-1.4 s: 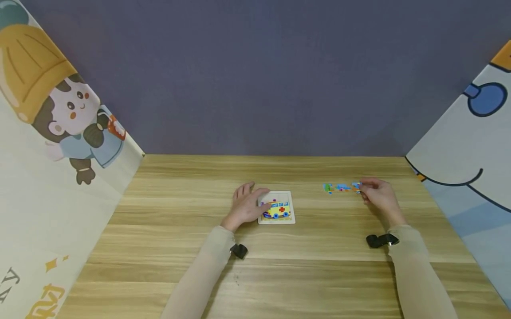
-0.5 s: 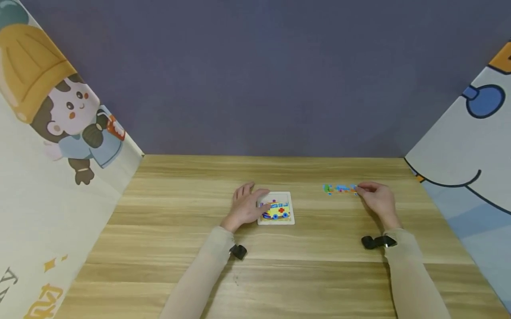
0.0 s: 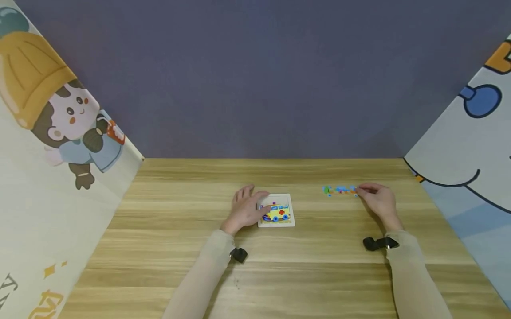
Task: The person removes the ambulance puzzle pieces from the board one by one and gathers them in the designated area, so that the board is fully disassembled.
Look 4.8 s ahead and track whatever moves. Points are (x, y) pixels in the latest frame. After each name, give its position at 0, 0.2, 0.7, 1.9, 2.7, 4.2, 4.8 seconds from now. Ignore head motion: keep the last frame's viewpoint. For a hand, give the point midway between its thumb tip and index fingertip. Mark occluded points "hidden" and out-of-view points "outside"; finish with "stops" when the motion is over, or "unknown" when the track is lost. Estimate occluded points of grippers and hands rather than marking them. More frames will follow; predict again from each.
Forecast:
right hand: (363, 188) (365, 186) (343, 183) (269, 211) (270, 212) (270, 206) (274, 203)

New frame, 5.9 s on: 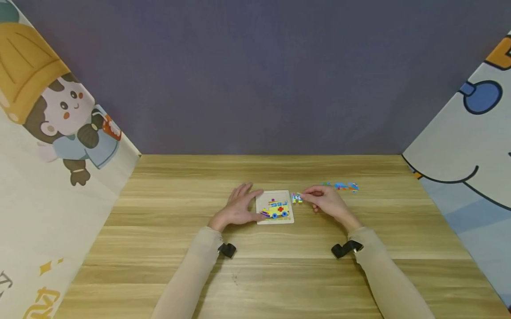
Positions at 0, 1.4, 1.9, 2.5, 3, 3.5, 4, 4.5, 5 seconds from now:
ambulance windshield puzzle piece: (297, 198) (330, 199) (329, 198) (329, 199) (329, 197) (328, 198) (329, 201) (331, 205) (331, 205)
right hand: (304, 197) (338, 196) (336, 201) (336, 200) (338, 198) (334, 198) (307, 208) (284, 210) (273, 211)

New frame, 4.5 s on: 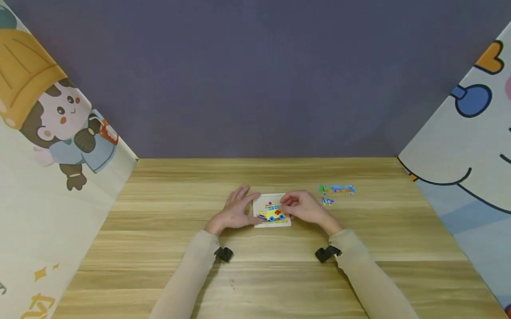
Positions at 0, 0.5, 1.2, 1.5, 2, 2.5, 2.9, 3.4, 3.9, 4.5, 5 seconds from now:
right hand: (282, 208) (271, 209) stops

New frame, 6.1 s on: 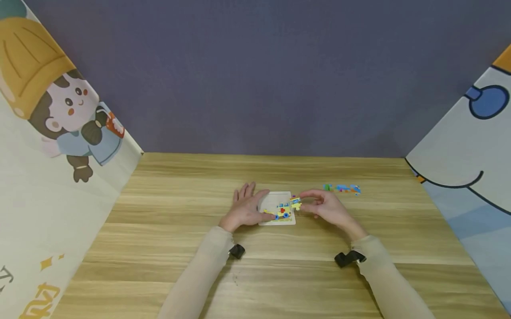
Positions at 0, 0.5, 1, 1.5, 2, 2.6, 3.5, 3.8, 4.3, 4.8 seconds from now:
yellow puzzle piece with red siren: (295, 204) (315, 198) (329, 197) (343, 198) (348, 202) stops
right hand: (302, 204) (322, 200) (339, 198) (351, 198) (357, 201) (352, 203) (352, 205) (353, 205) (352, 201) (332, 201)

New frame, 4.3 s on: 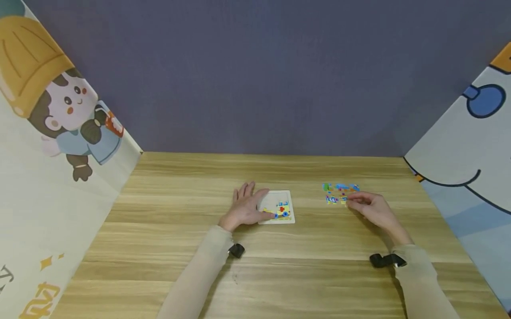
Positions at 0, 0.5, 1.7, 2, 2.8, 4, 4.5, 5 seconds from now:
right hand: (350, 200) (331, 200) (290, 209) stops

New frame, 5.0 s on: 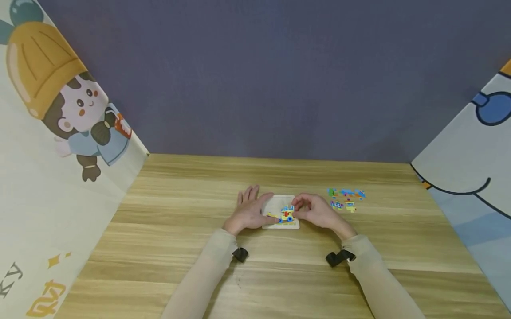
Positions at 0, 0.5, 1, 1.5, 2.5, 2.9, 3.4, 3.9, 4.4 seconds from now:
puzzle piece with windows and red cross: (287, 211) (288, 211) (287, 210) (290, 210) (305, 207) (313, 206) (326, 204) (341, 202) (352, 203)
right hand: (295, 212) (294, 211) (295, 210) (298, 209) (313, 206) (321, 205) (335, 203) (351, 202) (361, 202)

